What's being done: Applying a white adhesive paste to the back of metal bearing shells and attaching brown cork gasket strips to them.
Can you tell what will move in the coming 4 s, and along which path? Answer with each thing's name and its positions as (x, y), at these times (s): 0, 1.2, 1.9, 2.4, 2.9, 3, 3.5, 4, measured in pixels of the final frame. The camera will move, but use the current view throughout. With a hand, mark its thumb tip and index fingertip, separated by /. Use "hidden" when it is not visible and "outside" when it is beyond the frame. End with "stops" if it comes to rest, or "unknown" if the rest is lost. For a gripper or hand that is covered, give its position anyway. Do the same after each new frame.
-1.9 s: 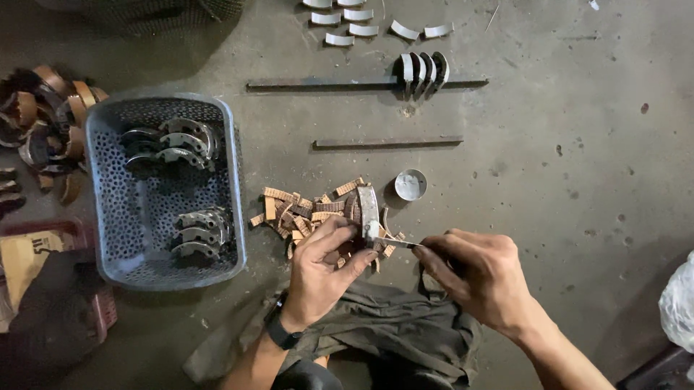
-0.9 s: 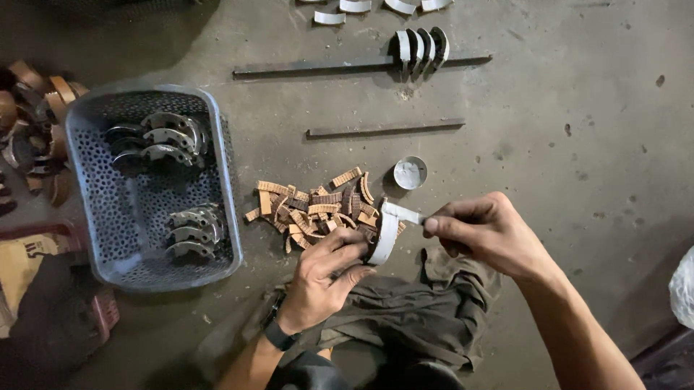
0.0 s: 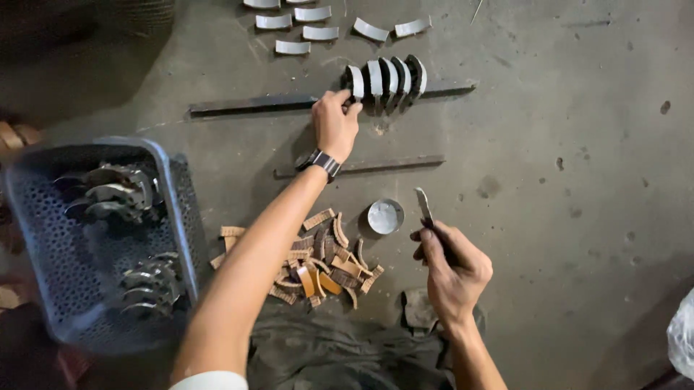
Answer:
metal spatula with dark handle: (427, 218) (336, 245) (330, 267) (363, 317) (383, 339) (379, 335) (398, 307) (375, 327)
curved metal brake shoe: (355, 82) (375, 76) stops
curved metal brake shoe: (78, 208) (95, 190) (146, 277) (338, 308) (335, 317) (341, 322) (355, 345) (349, 324)
left hand: (361, 108)/(351, 104) (138, 191)/(115, 192) (178, 295)/(182, 282) (345, 345)/(341, 318) (343, 348)/(331, 323) (345, 350)/(334, 325) (343, 361)/(341, 338) (351, 348)/(343, 322)
right hand: (428, 230)/(426, 223) (344, 262)/(349, 245) (350, 278)/(352, 263) (384, 330)/(384, 324) (401, 348)/(401, 335) (400, 349)/(399, 335) (414, 319)/(412, 309) (392, 337)/(389, 333)

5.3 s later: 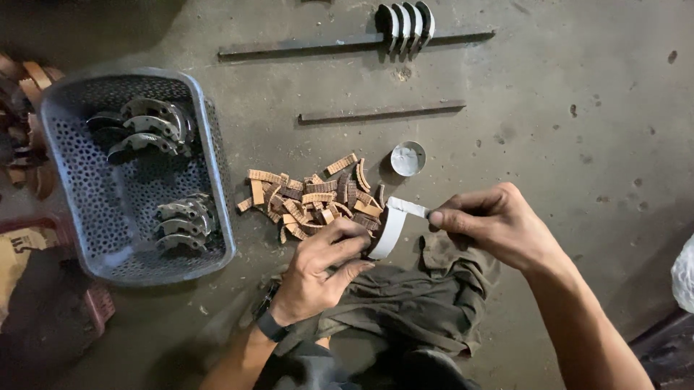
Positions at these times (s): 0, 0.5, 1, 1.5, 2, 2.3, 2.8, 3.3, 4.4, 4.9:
metal spatula with dark handle: (423, 212) (425, 154) (450, 138) (442, 150) (424, 175) (418, 183) (414, 194) (423, 233) (450, 223) (412, 235)
curved metal brake shoe: (389, 231) (379, 189) (364, 22) (376, 27) stops
curved metal brake shoe: (108, 132) (108, 132) (108, 132) (108, 132) (108, 132) (108, 133) (89, 185) (367, 212) (381, 216) (392, 222)
left hand: (371, 265)/(367, 242) (370, 226)/(375, 208) (369, 51)/(360, 45) (370, 124)/(364, 99) (49, 142)/(44, 147) (148, 142)/(130, 150) (107, 204)/(116, 194) (364, 258)/(359, 233) (381, 264)/(381, 243) (383, 271)/(386, 245)
right hand: (439, 217)/(437, 225) (433, 177)/(432, 158) (453, 151)/(451, 140) (452, 162)/(454, 145) (436, 188)/(438, 178) (431, 197)/(431, 186) (427, 201)/(428, 186) (441, 238)/(436, 241) (460, 240)/(454, 230) (428, 245)/(433, 228)

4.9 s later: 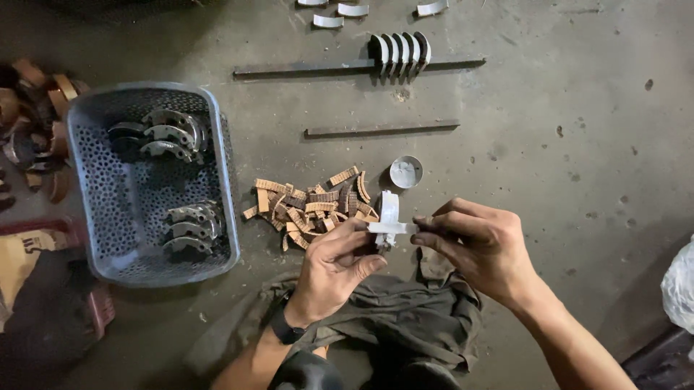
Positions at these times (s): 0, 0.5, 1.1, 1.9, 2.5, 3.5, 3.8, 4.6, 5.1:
metal spatula with dark handle: (407, 229) (440, 221) (432, 231) (416, 235) (412, 239) (423, 245) (413, 235) (430, 229) (408, 233)
curved metal brake shoe: (388, 219) (378, 215) (370, 212) (369, 212) (380, 215) (377, 215) (384, 219) (392, 242) (377, 214)
left hand: (380, 262)/(383, 240) (373, 259)/(377, 238) (372, 258)/(372, 239) (376, 257)/(368, 236) (382, 260)/(372, 239) (380, 259)/(372, 240) (383, 263)/(373, 239) (374, 275)/(379, 255) (375, 257)/(374, 236)
right hand: (421, 237)/(425, 223) (450, 234)/(451, 220) (449, 239)/(443, 231) (434, 246)/(431, 238) (431, 251)/(427, 243) (438, 254)/(433, 245) (432, 245)/(431, 236) (446, 236)/(442, 245) (425, 244)/(418, 239)

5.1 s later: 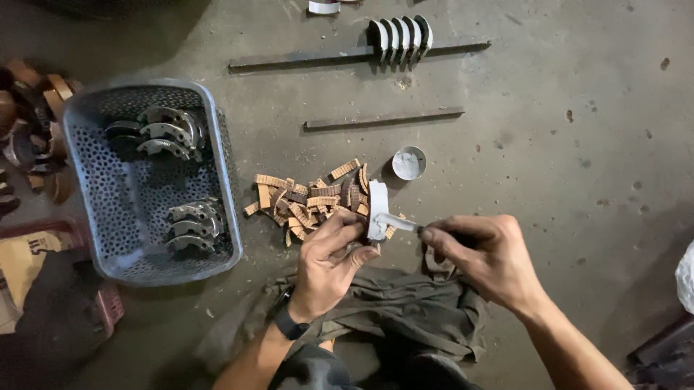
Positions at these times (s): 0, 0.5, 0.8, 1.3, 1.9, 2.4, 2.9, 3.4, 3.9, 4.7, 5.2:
metal spatula with dark handle: (412, 227) (416, 227) (428, 219) (467, 166) (460, 155) (429, 161) (429, 165) (437, 171) (448, 173) (406, 189) (415, 182)
curved metal brake shoe: (377, 211) (385, 218) (396, 230) (349, 83) (371, 30) stops
curved brown cork strip: hidden hidden hidden hidden hidden hidden hidden (375, 192) (342, 192) (368, 182) (379, 188)
left hand: (378, 253)/(376, 232) (380, 257)/(375, 237) (377, 261)/(379, 244) (350, 113)/(347, 116) (374, 79)/(361, 72) (402, 180)/(409, 122) (401, 176)/(400, 119) (375, 209)/(386, 200) (332, 195)/(332, 180) (369, 215)/(352, 201) (374, 219)/(356, 208)
right hand: (429, 239)/(422, 233) (437, 236)/(433, 224) (448, 227)/(441, 223) (474, 177)/(461, 183) (466, 161)/(469, 156) (441, 164)/(438, 165) (435, 173)/(430, 183) (441, 177)/(448, 172) (450, 185)/(458, 169) (417, 205)/(410, 203) (426, 192)/(428, 190)

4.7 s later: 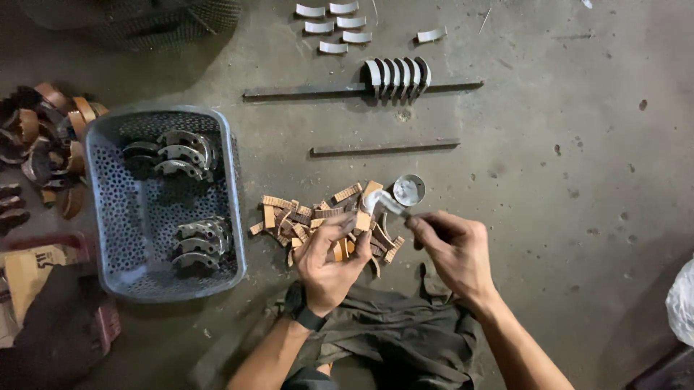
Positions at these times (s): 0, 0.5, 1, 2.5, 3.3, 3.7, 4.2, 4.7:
metal spatula with dark handle: (402, 213) (410, 207) (382, 216) (409, 201) (422, 185) (411, 179) (406, 203) (412, 206)
curved brown cork strip: (368, 206) (377, 211) (379, 248) (376, 207) (264, 45) hidden hidden hidden
curved brown cork strip: hidden hidden hidden hidden hidden hidden (280, 203) (311, 218)
left hand: (368, 236)/(352, 223) (373, 240)/(356, 230) (371, 229)/(383, 214) (374, 233)/(353, 231) (269, 48)/(268, 40) (318, 166)/(314, 158) (271, 197)/(268, 195) (304, 210)/(299, 203)
right hand: (412, 228)/(406, 226) (420, 216)/(422, 214) (402, 228)/(397, 214) (419, 212)/(418, 208) (427, 191)/(431, 180) (413, 187)/(420, 174) (409, 209)/(417, 198) (415, 214)/(423, 202)

